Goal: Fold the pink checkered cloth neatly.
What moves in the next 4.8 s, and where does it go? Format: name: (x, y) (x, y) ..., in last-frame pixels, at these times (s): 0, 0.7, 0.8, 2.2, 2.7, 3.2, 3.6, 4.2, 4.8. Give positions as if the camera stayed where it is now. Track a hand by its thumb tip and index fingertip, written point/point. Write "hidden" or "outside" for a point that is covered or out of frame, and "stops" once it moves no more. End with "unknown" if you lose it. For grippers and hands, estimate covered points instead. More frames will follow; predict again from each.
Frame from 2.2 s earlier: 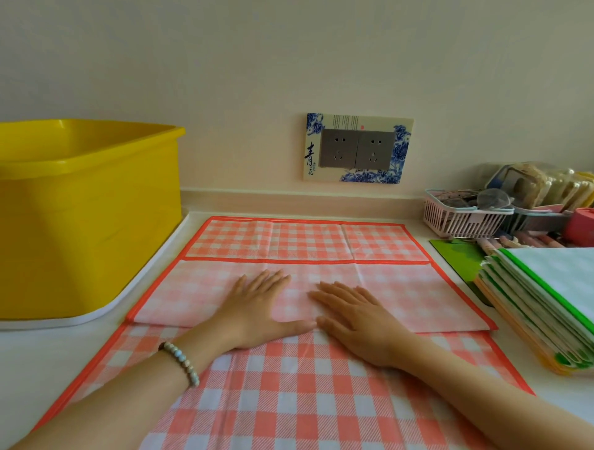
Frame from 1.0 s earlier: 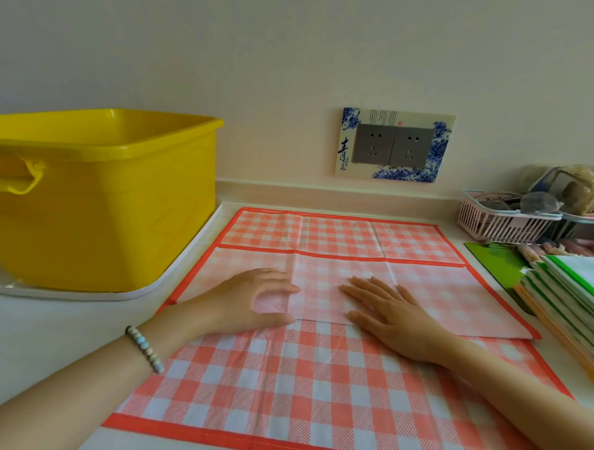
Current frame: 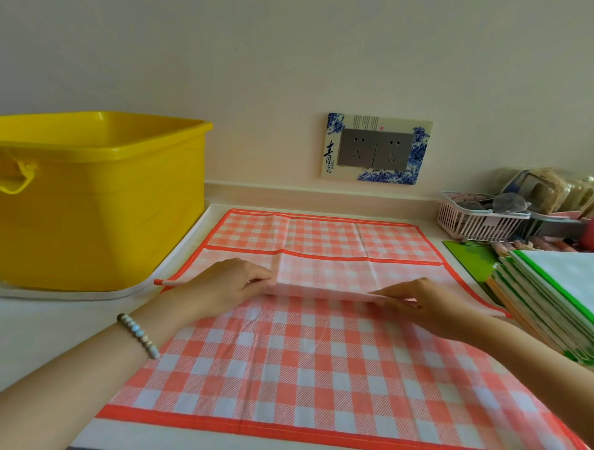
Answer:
pink checkered cloth with red trim: (322, 265) (337, 275) (338, 272) (323, 273) stops
left hand: (277, 284)/(258, 297) (286, 240)/(277, 247) (288, 230)/(294, 223) (306, 274)/(307, 253) (313, 279)/(305, 253) (319, 291)/(306, 253) (321, 293)/(306, 254) (321, 295)/(312, 258) (252, 284)/(249, 256)
right hand: (377, 300)/(363, 295) (386, 260)/(389, 269) (379, 253)/(383, 259) (349, 243)/(346, 237) (318, 266)/(319, 256) (407, 275)/(413, 258) (398, 267)/(400, 254) (333, 286)/(333, 262) (333, 286)/(333, 262)

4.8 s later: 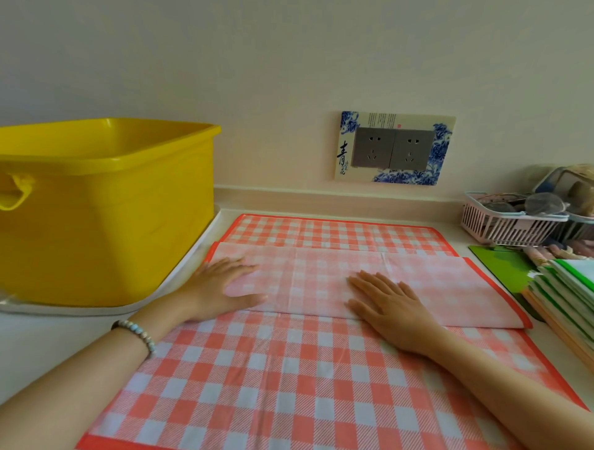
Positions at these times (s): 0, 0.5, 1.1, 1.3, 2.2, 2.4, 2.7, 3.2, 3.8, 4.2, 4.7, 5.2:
pink checkered cloth with red trim: (339, 283) (335, 284) (328, 300) (305, 302) (342, 306) (345, 309) (344, 314) (343, 318) (347, 260) (340, 270) stops
left hand: (263, 298)/(260, 266) (337, 263)/(323, 248) (329, 255)/(331, 256) (306, 248)/(309, 253) (304, 303)/(311, 284) (301, 348)/(307, 309) (282, 417)/(307, 312) (273, 432)/(303, 314) (304, 301)/(301, 290) (303, 299)/(283, 259) (330, 321)/(342, 304) (327, 329)/(342, 305)
right hand: (351, 299)/(349, 272) (349, 293)/(353, 272) (371, 278)/(369, 265) (380, 276)/(379, 263) (380, 295)/(393, 289) (401, 295)/(393, 289) (407, 330)/(389, 307) (407, 351)/(377, 330) (393, 284)/(393, 301) (379, 283)/(387, 293) (380, 277)/(379, 266) (357, 338)/(338, 301)

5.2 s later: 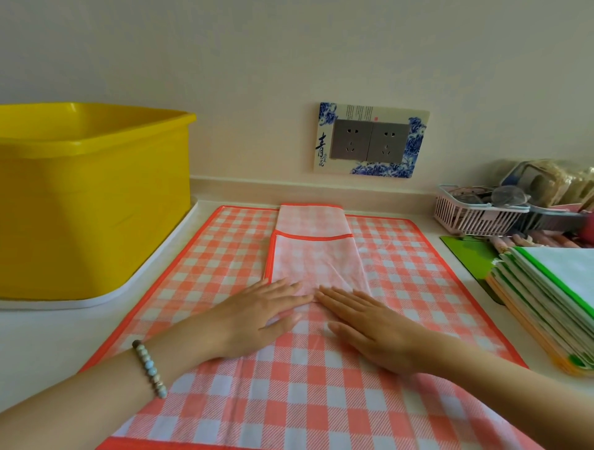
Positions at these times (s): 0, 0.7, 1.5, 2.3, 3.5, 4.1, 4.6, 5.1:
pink checkered cloth with red trim: (316, 257) (316, 258) (317, 261) (328, 313) (330, 248) (326, 265) (320, 265) (326, 268)
left hand: (301, 317)/(317, 293) (277, 310)/(294, 296) (279, 307)/(292, 271) (268, 329)/(316, 316) (289, 276)/(285, 275) (301, 254)/(300, 235) (299, 262)/(298, 243) (301, 263)/(297, 243)
right hand: (330, 324)/(313, 289) (377, 321)/(352, 294) (362, 294)/(340, 283) (386, 344)/(346, 315) (365, 268)/(371, 277) (357, 273)/(372, 262) (322, 248)/(318, 232) (342, 266)/(350, 245)

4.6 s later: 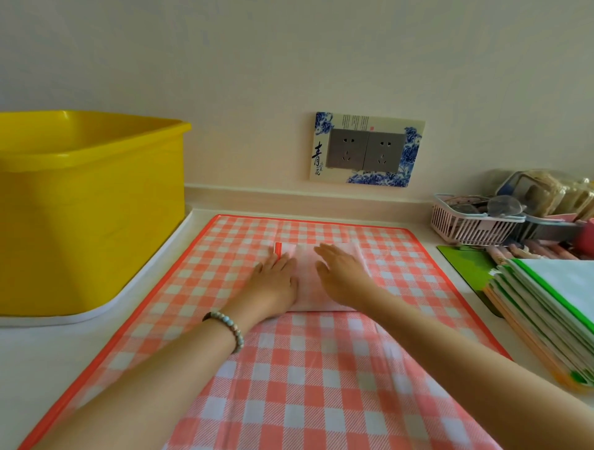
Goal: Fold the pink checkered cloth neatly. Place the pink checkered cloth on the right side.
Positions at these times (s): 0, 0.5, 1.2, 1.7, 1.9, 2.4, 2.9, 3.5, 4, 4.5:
pink checkered cloth with red trim: (316, 276) (322, 279) (321, 281) (320, 282) (321, 282) (324, 279) (323, 277) (327, 255) (466, 228) outside
left hand: (295, 273)/(294, 253) (297, 274)/(293, 254) (299, 258)/(295, 241) (298, 258)/(294, 240) (298, 258)/(294, 239) (295, 255)/(281, 237) (294, 278)/(266, 252) (291, 256)/(272, 245) (411, 216)/(415, 223) (563, 263)/(556, 270)
right hand: (318, 259)/(314, 243) (339, 278)/(346, 256) (327, 251)/(323, 234) (311, 257)/(319, 240) (326, 259)/(336, 241) (353, 247)/(366, 234) (358, 272)/(362, 274) (343, 251)/(346, 245) (501, 225)/(491, 214) outside

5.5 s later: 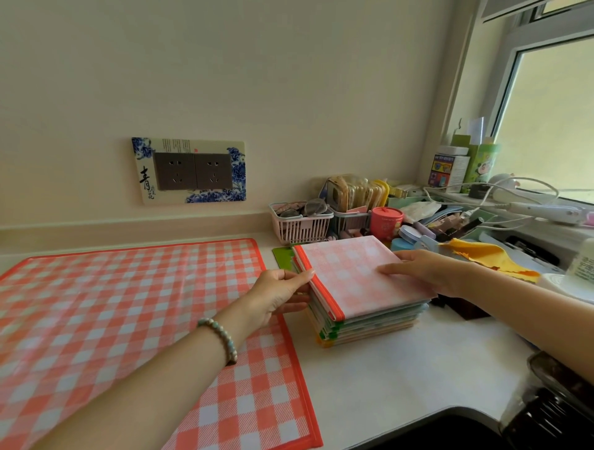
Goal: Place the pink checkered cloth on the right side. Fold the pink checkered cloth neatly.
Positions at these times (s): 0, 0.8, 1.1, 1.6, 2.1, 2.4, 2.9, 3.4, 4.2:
pink checkered cloth with red trim: (360, 276) (366, 258) stops
pink checkered cloth with red trim: (144, 325) (144, 325) (144, 325) (144, 325) (116, 337) (108, 328) (147, 303) (157, 297) (151, 300)
left hand: (315, 272)/(308, 279) (203, 283)/(208, 277) (89, 372)/(103, 334) outside/(41, 420) outside outside (37, 281)/(46, 265) (92, 349)/(108, 310) (87, 358)/(106, 314)
right hand: (375, 266)/(381, 259) (208, 276)/(220, 237) (122, 380)/(140, 322) outside/(62, 436) outside outside/(67, 435) (113, 281)/(118, 274) (146, 286)/(152, 280) (130, 322)/(142, 300)

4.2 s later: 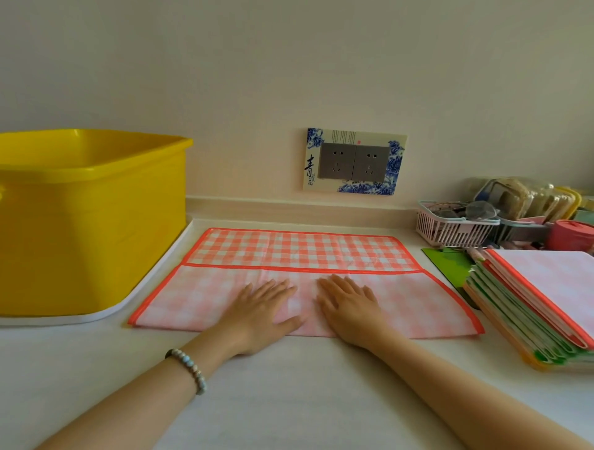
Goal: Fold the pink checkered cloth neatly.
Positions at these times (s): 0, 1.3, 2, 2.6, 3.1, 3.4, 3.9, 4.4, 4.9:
pink checkered cloth with red trim: (304, 276) (304, 278) (308, 278) (307, 278) (304, 292) (321, 304) (315, 301) (316, 302) (308, 300)
left hand: (304, 318)/(297, 283) (297, 325)/(294, 288) (252, 321)/(253, 288) (262, 313)/(272, 306) (263, 305)/(262, 315) (266, 280)/(258, 288) (285, 288)/(293, 279) (288, 288)/(291, 272) (282, 294)/(283, 270)
right hand: (318, 294)/(319, 276) (316, 318)/(313, 289) (316, 319)/(312, 289) (322, 332)/(310, 304) (375, 315)/(372, 324) (386, 292)/(381, 299) (354, 278)/(354, 279) (350, 267)/(351, 268) (303, 273)/(303, 260)

